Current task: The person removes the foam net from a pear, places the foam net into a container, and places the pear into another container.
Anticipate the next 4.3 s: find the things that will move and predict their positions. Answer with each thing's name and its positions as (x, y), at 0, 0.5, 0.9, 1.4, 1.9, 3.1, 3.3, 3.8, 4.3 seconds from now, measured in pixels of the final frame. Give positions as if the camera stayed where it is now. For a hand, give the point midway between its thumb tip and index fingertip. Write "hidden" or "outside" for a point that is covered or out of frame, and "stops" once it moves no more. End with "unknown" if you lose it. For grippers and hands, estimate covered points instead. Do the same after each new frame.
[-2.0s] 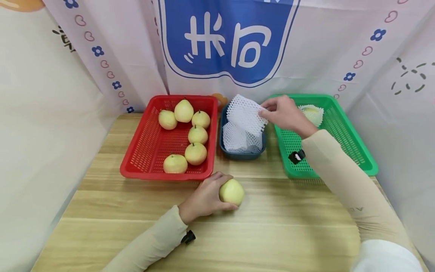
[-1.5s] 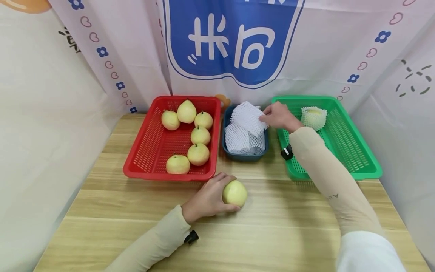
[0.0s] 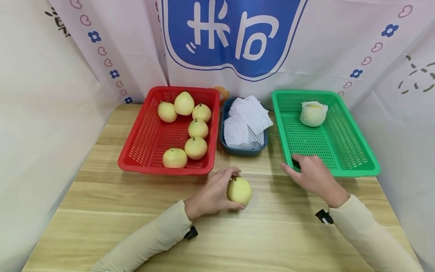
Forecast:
yellow pear: (239, 191) (241, 191) (237, 189) (203, 155) (158, 133) (155, 152) stops
left hand: (236, 189) (239, 191) (234, 190) (199, 158) (156, 133) (153, 151) (153, 150) (152, 145) (180, 145)

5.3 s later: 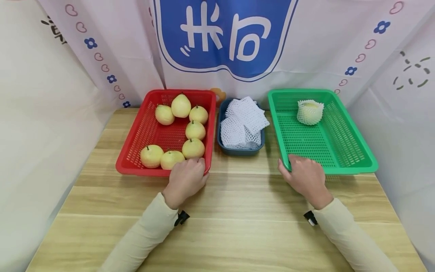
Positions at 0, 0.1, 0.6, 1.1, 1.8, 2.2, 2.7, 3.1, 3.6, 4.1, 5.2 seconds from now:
yellow pear: (310, 113) (310, 113) (310, 113) (310, 113) (308, 113) (308, 114) (306, 114) (307, 115) (304, 105) (290, 112) (245, 189)
white foam net: (310, 114) (310, 114) (310, 114) (310, 114) (306, 115) (305, 114) (303, 115) (304, 116) (302, 105) (286, 112) (243, 189)
right hand: (281, 167) (281, 167) (284, 152) (308, 109) (303, 110) (301, 114) (297, 118) (297, 121) (294, 104) (279, 110) (239, 187)

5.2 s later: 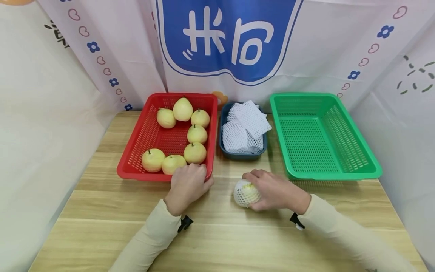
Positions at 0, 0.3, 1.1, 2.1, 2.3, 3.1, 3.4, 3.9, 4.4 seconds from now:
yellow pear: (247, 193) (247, 194) (257, 193) (255, 192) (250, 192) (258, 192) stops
white foam net: (245, 194) (245, 195) (257, 194) (257, 192) (252, 192) (260, 191) (262, 192) (261, 191) (257, 191)
left hand: (199, 179) (211, 175) (250, 190) (250, 190) (244, 190) (256, 191) (256, 191) (256, 191) (253, 188)
right hand: (241, 191) (239, 192) (246, 189) (260, 189) (253, 190) (261, 185) (259, 183) (262, 188) (248, 188)

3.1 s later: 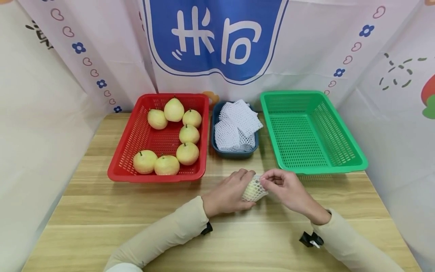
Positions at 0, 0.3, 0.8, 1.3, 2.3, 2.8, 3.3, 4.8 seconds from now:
yellow pear: (251, 189) (252, 189) (252, 188) (254, 188) (258, 188) (262, 194) (258, 195) (254, 197)
white foam net: (254, 188) (255, 189) (254, 188) (251, 188) (249, 187) (242, 186) (227, 139) (236, 121)
left hand: (250, 189) (250, 189) (249, 188) (247, 186) (240, 186) (227, 187) (212, 139) (232, 132)
right hand: (255, 182) (252, 180) (255, 185) (242, 186) (246, 188) (250, 194) (248, 196) (243, 197)

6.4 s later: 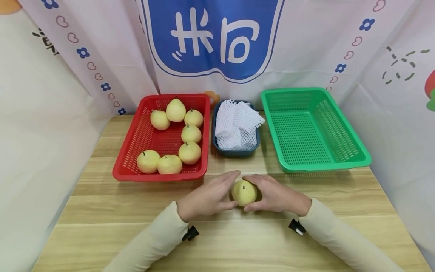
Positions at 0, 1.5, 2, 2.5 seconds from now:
yellow pear: (244, 193) (176, 133) (156, 127) (158, 137)
left hand: (233, 187) (178, 135) (156, 126) (158, 134)
right hand: (237, 192) (270, 154) stops

